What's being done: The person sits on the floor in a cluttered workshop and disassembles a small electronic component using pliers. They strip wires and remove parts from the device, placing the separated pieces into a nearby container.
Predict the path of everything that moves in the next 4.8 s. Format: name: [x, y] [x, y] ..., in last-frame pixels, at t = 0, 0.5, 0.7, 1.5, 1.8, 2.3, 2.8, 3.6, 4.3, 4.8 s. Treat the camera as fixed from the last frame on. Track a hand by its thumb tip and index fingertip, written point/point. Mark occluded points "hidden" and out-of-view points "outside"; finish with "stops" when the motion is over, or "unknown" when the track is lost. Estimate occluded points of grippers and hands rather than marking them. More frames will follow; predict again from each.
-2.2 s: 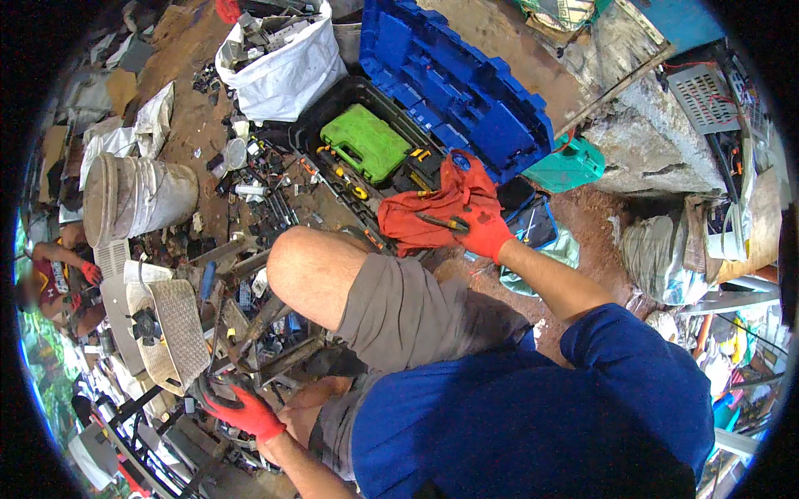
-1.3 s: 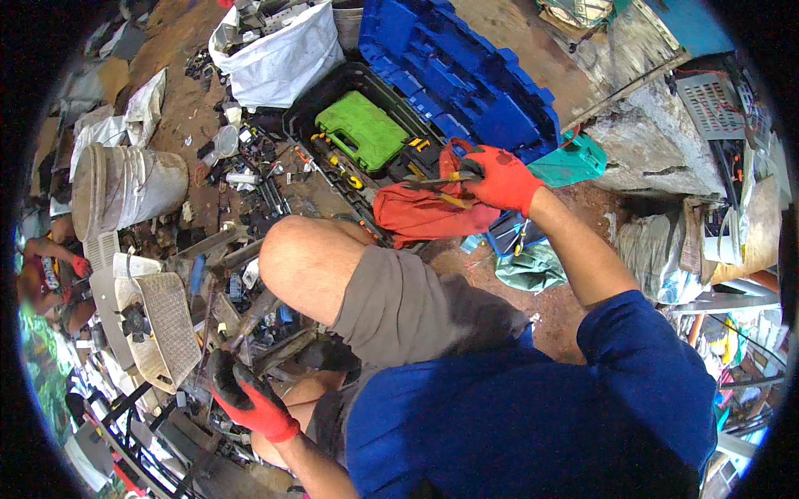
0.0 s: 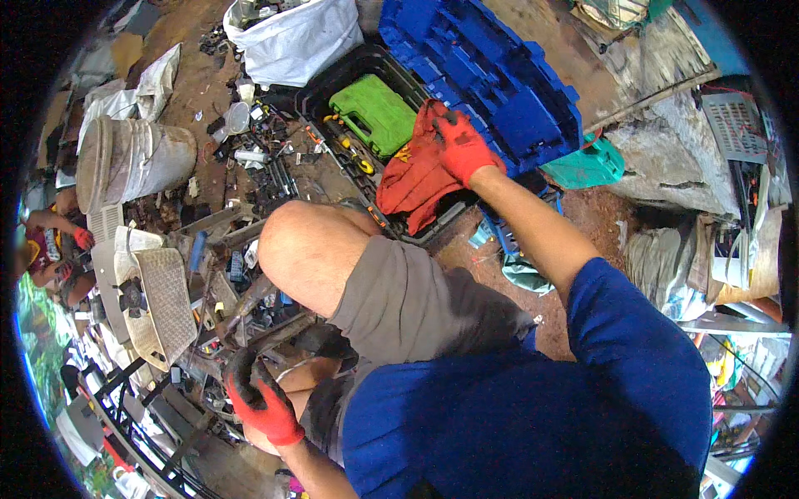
red cloth: [419, 175] [427, 178] [426, 181] [419, 161] [419, 161] [419, 161] [419, 161] [435, 167] [431, 178] [436, 188]
green plastic case: [373, 114] [373, 114] [373, 114] [373, 114] [366, 108] [363, 91] [330, 121] [339, 134] stops
left hand: [253, 379]/[243, 361] [263, 362]/[251, 345] [263, 369]/[252, 351] [271, 363]/[265, 350] [280, 359]/[274, 346] [284, 359]/[276, 341] [276, 334]/[274, 318] [286, 340]/[277, 323] [295, 339]/[282, 323] [300, 339]/[287, 323]
right hand: [435, 144]/[434, 116] [413, 149]/[419, 130] [422, 156]/[425, 137] [373, 181]/[374, 168] [362, 152]/[370, 130] [371, 121]/[384, 103] [341, 153]/[352, 132] [400, 158]/[404, 142] [404, 172]/[410, 159] [421, 171]/[426, 146]

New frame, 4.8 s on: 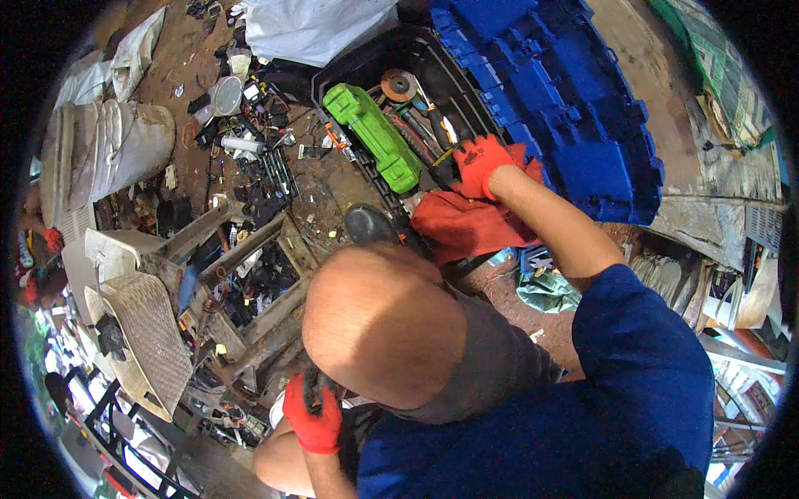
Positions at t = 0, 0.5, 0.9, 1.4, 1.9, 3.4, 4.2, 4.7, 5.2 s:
red cloth: [474, 212] [470, 215] [470, 215] [470, 215] hidden [472, 218] [504, 307] [503, 306] [511, 302]
metal file with black and orange handle: [437, 116] [437, 116] [423, 106] [313, 128] [198, 353] [206, 334] stops
black and yellow battery pack: hidden hidden hidden hidden hidden [475, 170] [475, 170] [465, 165] [411, 81]
left hand: [326, 388]/[308, 370] [332, 381]/[316, 366] [348, 384]/[332, 363] [333, 412]/[308, 398] [360, 410]/[333, 387] [481, 274]/[473, 224] [486, 317]/[496, 302] [490, 306]/[486, 303] [507, 310]/[500, 302]
right hand: [457, 186]/[463, 157] [447, 148]/[452, 127] [429, 126]/[440, 117] [379, 149]/[355, 106] [204, 349]/[188, 328] [499, 218]/[503, 184] [499, 202]/[493, 161] [486, 214]/[474, 178] [416, 107]/[407, 71]

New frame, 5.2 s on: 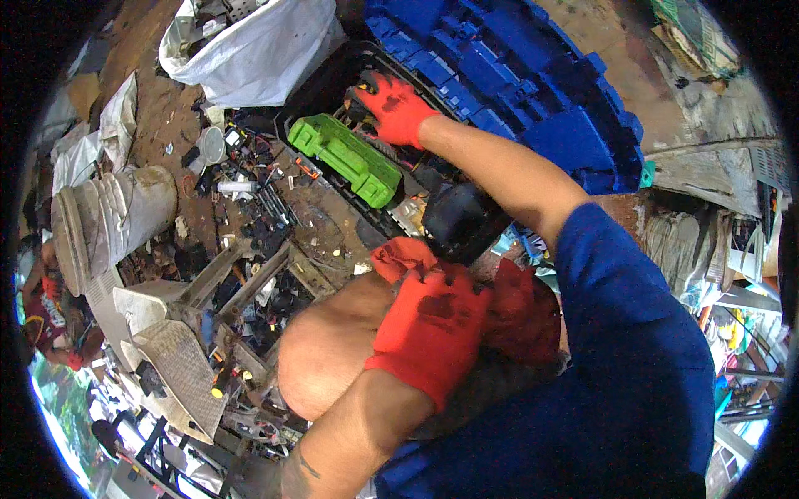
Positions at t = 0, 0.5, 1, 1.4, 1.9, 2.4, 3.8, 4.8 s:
red cloth: [497, 299] [496, 304] [496, 299] [494, 306] [462, 285] [494, 307] stops
black and yellow battery pack: [365, 96] [366, 96] [366, 96] [366, 96] [356, 72] stops
black padded pouch: [454, 212] [454, 212] [454, 212] [454, 212] [454, 212] [454, 212] [346, 114] [363, 138]
left hand: [479, 314]/[475, 305] [460, 324]/[470, 294] [486, 308]/[468, 300] [474, 318]/[472, 304] [471, 322]/[473, 297] [475, 314]/[468, 308] [474, 321]/[485, 284] [461, 319]/[469, 285]
right hand: [376, 120]/[358, 88] [452, 204]/[422, 180] [429, 183]/[402, 162] [442, 181]/[410, 158] [345, 104]/[351, 61] [449, 151]/[434, 123] [363, 148]/[390, 102] [442, 172]/[441, 167]

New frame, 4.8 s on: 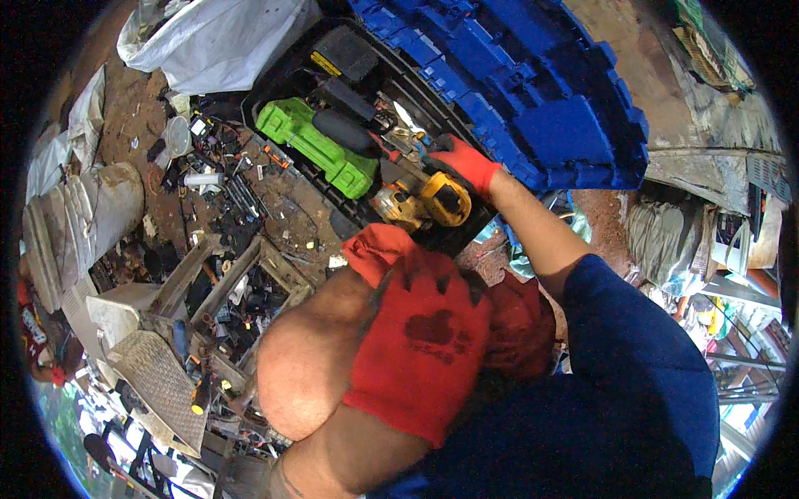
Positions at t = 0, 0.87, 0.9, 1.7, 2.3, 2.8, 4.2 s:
red cloth: [499, 312] [500, 310] [503, 311] [502, 310] [502, 313] [487, 312] [479, 172]
rusty file with black and yellow handle: hidden hidden hidden [413, 124] [418, 126] [415, 123] [498, 290]
left hand: [458, 326]/[467, 288] [478, 321]/[467, 304] [478, 323]/[467, 305] [478, 318]/[464, 301] [470, 317]/[466, 302] [454, 308]/[449, 298] [403, 184]/[387, 148]
right hand: [429, 158]/[428, 152] [420, 164]/[414, 157] [422, 164]/[417, 158] [431, 174]/[431, 172] [423, 155]/[419, 163] [429, 150]/[441, 144] [526, 323]/[516, 285]

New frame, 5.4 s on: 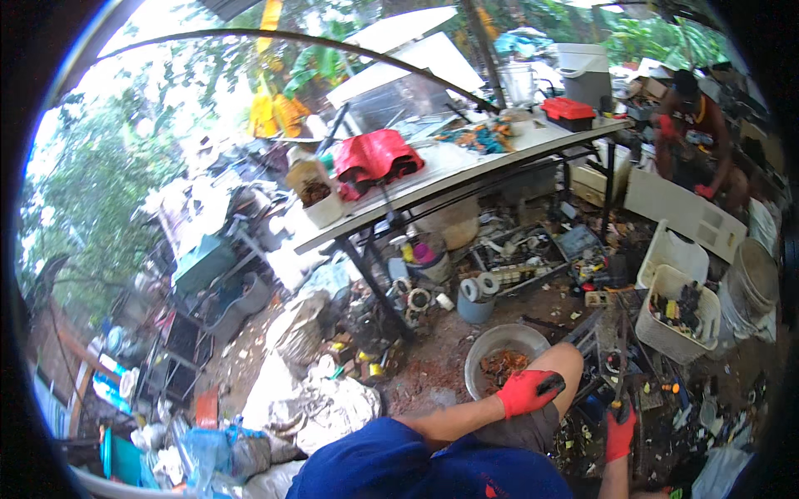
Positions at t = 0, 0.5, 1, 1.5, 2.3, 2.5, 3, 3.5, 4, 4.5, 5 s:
rusty file with black and yellow handle: [621, 380] [608, 386] [594, 389] [584, 393] [599, 392] [598, 384] [604, 399] [611, 400] [603, 388] [606, 391] [609, 392]
left hand: [548, 394]/[551, 382] [539, 381]/[542, 372] [564, 364]/[570, 345] [573, 333]/[571, 337] [549, 329]/[555, 326] [554, 335]/[554, 326] [578, 355]/[577, 332] [528, 393]/[525, 385] [432, 420]/[434, 411] [426, 421]/[433, 410] [462, 446]/[467, 437]
right hand: [603, 416]/[621, 401] [597, 413]/[612, 400] [582, 426]/[598, 408] [573, 426]/[587, 408] [586, 423]/[600, 409] [586, 423]/[600, 409] [590, 427]/[607, 413] [595, 425]/[606, 415] [592, 424]/[605, 412] stops

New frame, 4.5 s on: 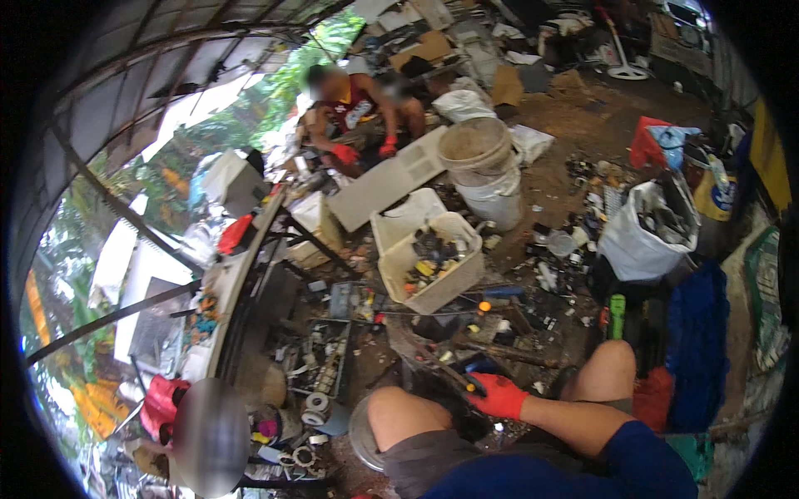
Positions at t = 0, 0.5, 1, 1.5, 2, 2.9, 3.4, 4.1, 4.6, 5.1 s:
rusty file with black and yellow handle: [449, 372] [448, 374] [445, 384] [452, 374] [443, 376] [449, 380] [445, 378] [468, 350] [471, 344] [451, 353]
left hand: outside outside/[418, 498] outside outside outside outside outside [420, 389]/[404, 357] [473, 387]/[468, 373] [459, 371]/[467, 366]
right hand: [469, 399]/[471, 376] [464, 401]/[464, 378] [467, 408]/[467, 383] [474, 399]/[473, 374] [467, 405]/[472, 380] [468, 404]/[470, 382] [471, 406]/[472, 381] [483, 381]/[486, 354] [485, 374]/[489, 354] [472, 394]/[468, 374]

